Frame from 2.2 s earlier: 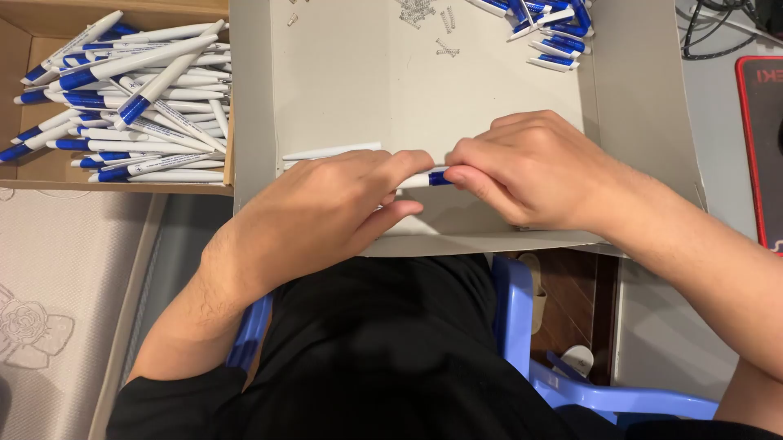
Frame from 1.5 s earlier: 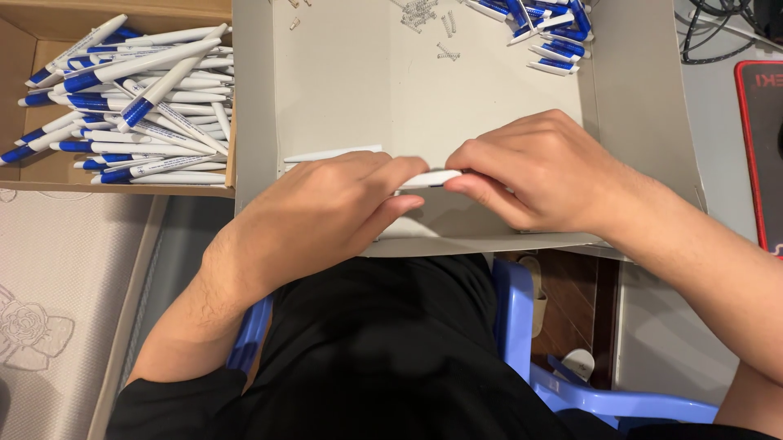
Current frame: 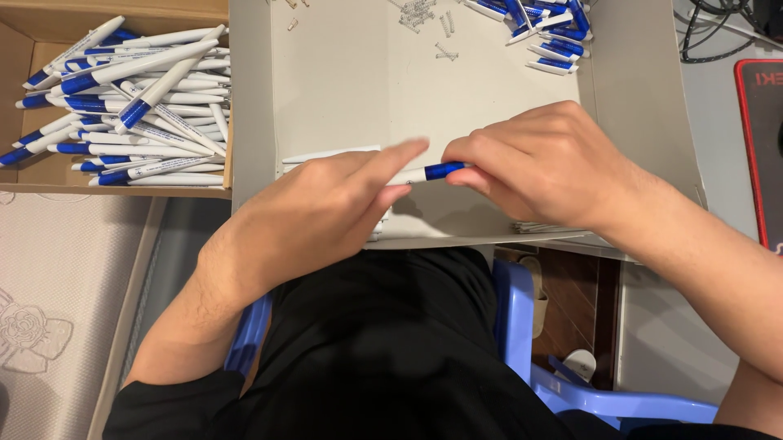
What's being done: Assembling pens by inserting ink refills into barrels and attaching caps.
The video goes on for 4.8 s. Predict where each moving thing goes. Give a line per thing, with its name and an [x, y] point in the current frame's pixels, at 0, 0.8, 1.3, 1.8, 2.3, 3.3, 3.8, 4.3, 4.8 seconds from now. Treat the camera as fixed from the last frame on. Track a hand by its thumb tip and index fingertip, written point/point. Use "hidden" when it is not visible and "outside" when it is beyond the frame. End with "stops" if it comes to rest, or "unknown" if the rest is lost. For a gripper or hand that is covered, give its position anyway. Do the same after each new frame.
white pen with blue cap: [406, 177] [133, 41] [84, 79] [58, 100] [81, 100] hidden hidden [126, 120] [126, 120]
thin white ink refill: hidden hidden hidden hidden hidden hidden hidden [559, 212] [551, 145]
small metal spring: hidden hidden hidden hidden hidden hidden [461, 78] [407, 108] [421, 113]
left hand: [398, 196]/[420, 145] outside/[77, 1] unknown
right hand: [454, 170]/[460, 156] [474, 157]/[492, 162] [544, 115]/[555, 122] [540, 148]/[559, 150] [503, 80]/[502, 68] [489, 2]/[504, 11] [462, 77]/[490, 57] [537, 216]/[558, 214] [534, 151]/[535, 154]

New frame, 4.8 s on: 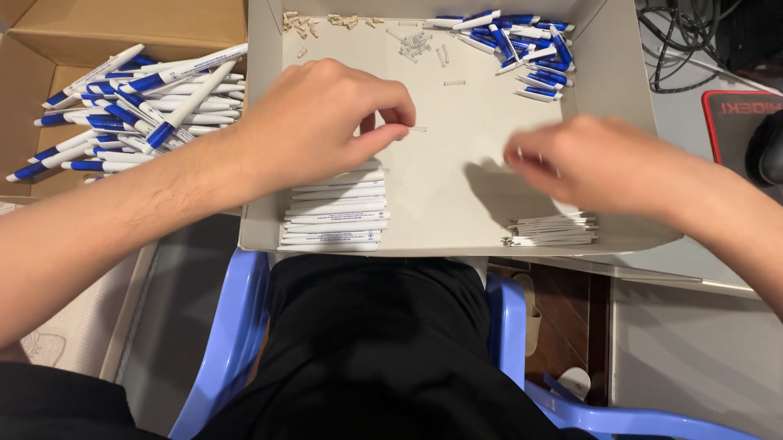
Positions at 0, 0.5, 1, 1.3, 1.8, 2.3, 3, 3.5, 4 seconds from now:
white pen barrel: hidden hidden hidden hidden hidden hidden [360, 162] [376, 155] [381, 164]
thin white ink refill: [538, 159] [484, 157] [481, 165] [483, 160] [468, 173] [488, 147] [485, 147] [480, 146] [447, 150]
small metal spring: [418, 128] [427, 156] [428, 166] [428, 164] [437, 176] [452, 146] [450, 148] [444, 150] [435, 152]
left hand: [396, 127]/[399, 131] [410, 157]/[406, 161] [407, 165]/[406, 171] [406, 165]/[403, 170] [422, 184]/[422, 176] [365, 157]/[367, 162] [381, 168]/[386, 158] [397, 164]/[406, 152] [400, 168]/[410, 158]
right hand: [523, 164]/[524, 167] [458, 161]/[448, 161] [453, 170]/[444, 167] [456, 166]/[445, 162] [450, 172]/[433, 170] [471, 152]/[477, 153] [468, 151]/[476, 153] [460, 151]/[455, 148] [474, 154]/[442, 143]

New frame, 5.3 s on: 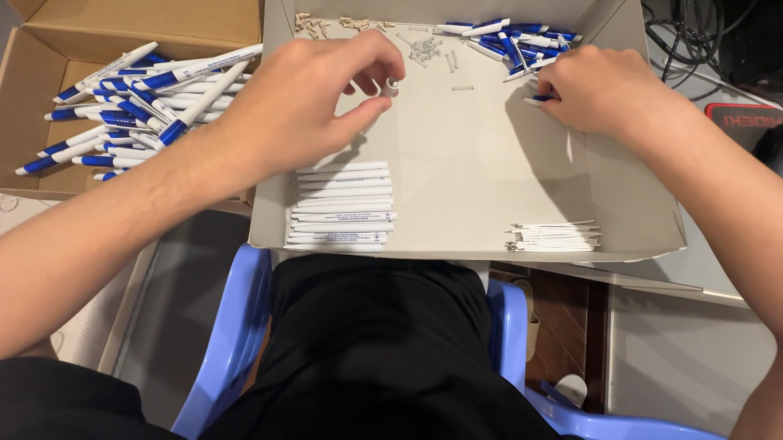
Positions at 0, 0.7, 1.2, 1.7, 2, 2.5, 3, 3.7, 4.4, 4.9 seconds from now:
white pen barrel: [389, 89] [417, 100] [453, 101] [451, 112] [448, 117] [446, 117] [449, 128] [454, 119] [462, 108] [460, 118]
blue pen cap with white clip: [542, 98] [483, 92] [467, 132] [462, 147] [457, 152] [457, 152] [458, 163] [456, 178] [461, 162] [466, 149]
left hand: [382, 101]/[392, 80] [417, 89]/[415, 70] [429, 61]/[428, 44] [299, 32]/[305, 43] [302, 33]/[307, 47] [459, 87]/[460, 88] [476, 141]/[473, 144] [491, 145]/[473, 141] [487, 124]/[490, 107] [466, 117]/[465, 109]
right hand: [555, 96]/[554, 102] [479, 109]/[483, 97] [463, 151]/[456, 137] [459, 164]/[456, 153] [458, 169]/[455, 159] [452, 168]/[452, 154] [450, 177]/[461, 158] [454, 179]/[459, 156] [461, 164]/[466, 139] [457, 169]/[459, 147]

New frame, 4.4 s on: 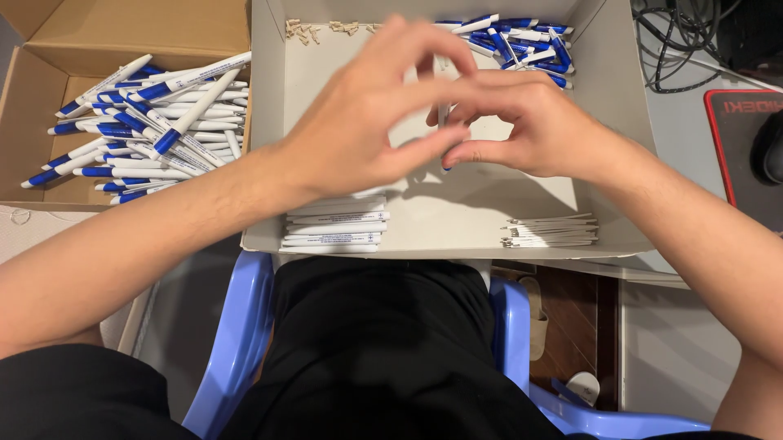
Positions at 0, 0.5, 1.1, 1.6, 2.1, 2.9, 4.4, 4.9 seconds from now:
white pen barrel: [443, 108] [441, 118] [383, 121] [379, 146] [385, 154] [389, 167] [382, 164] [385, 170]
blue pen cap with white clip: [448, 161] [452, 148] [485, 100] [461, 141] [460, 153] [455, 163] [440, 161] [443, 165]
left hand: [466, 122]/[467, 106] [448, 117]/[446, 109] [407, 122]/[419, 111] [400, 154]/[409, 146] [404, 160]/[411, 154] [409, 173]/[416, 168] [416, 172]/[416, 166] [422, 185]/[417, 173]
right hand: [447, 163]/[452, 139] [443, 169]/[445, 147] [473, 116]/[479, 98] [467, 148]/[447, 141] [459, 167]/[438, 146] [452, 175]/[444, 157] [450, 170]/[452, 166] [455, 163]/[464, 184]

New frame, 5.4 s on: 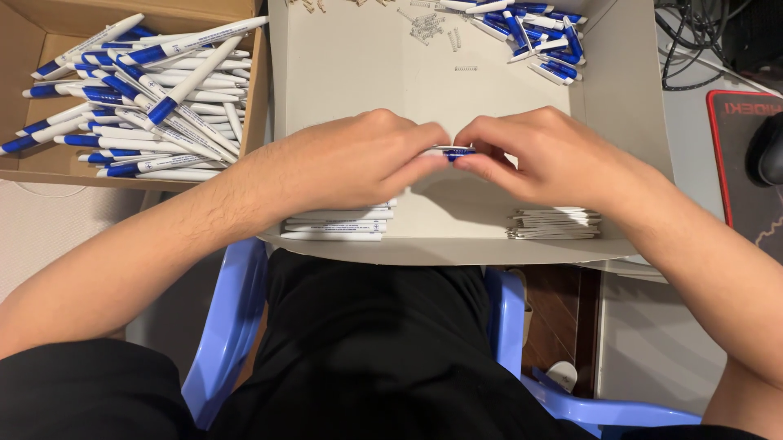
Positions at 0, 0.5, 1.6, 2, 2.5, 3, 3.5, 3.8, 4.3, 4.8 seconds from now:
left hand: [440, 166]/[428, 164] [436, 159]/[420, 163] [442, 164]/[436, 149] [433, 147]/[416, 160] [437, 160]/[428, 160] [433, 170]/[445, 144] [435, 163]/[422, 168] [441, 163]/[447, 147] [434, 151]/[423, 166] [438, 162]/[422, 168]
right hand: [467, 164]/[464, 156] [465, 169]/[460, 144] [470, 144]/[476, 158] [465, 159]/[466, 143] [467, 155]/[475, 157] [472, 148]/[484, 167] [466, 161]/[467, 146] [470, 149]/[503, 170] [464, 159]/[466, 148] [463, 164]/[459, 142]

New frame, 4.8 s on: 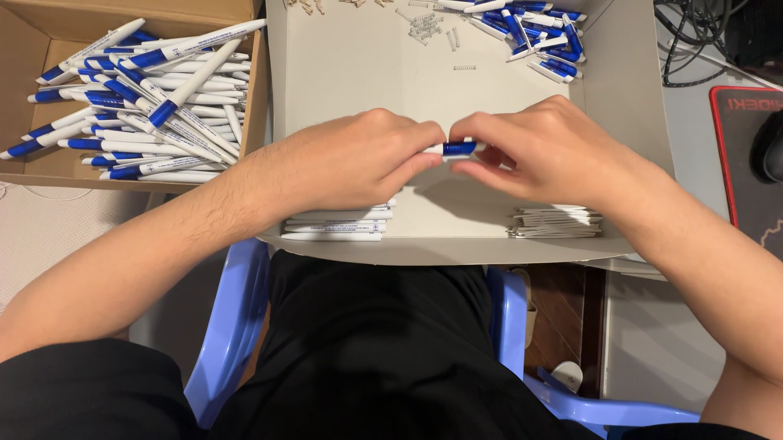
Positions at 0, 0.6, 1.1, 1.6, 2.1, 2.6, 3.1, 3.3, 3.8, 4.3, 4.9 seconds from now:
white pen barrel: [399, 150] [403, 154] [299, 119] [142, 67] [155, 84] [202, 94] [248, 62] stops
blue pen cap with white clip: [461, 149] [458, 154] [367, 107] [260, 52] outside [150, 33] [194, 40] [214, 43] [257, 50] stops
thin white ink refill: hidden hidden hidden hidden [560, 218] [557, 215] [536, 156] [525, 128] [523, 122] [514, 114] [505, 125]
small metal spring: hidden hidden hidden hidden hidden hidden hidden hidden [466, 86] [462, 97] [450, 122]
right hand: [461, 162]/[458, 140] [467, 153]/[501, 167] [491, 177]/[533, 185] [528, 226]/[553, 207] [529, 198]/[544, 208] [533, 181]/[545, 203] [526, 155]/[550, 178] [508, 128]/[511, 134] [522, 121]/[515, 129] [511, 118]/[500, 118] [495, 128]/[486, 127]

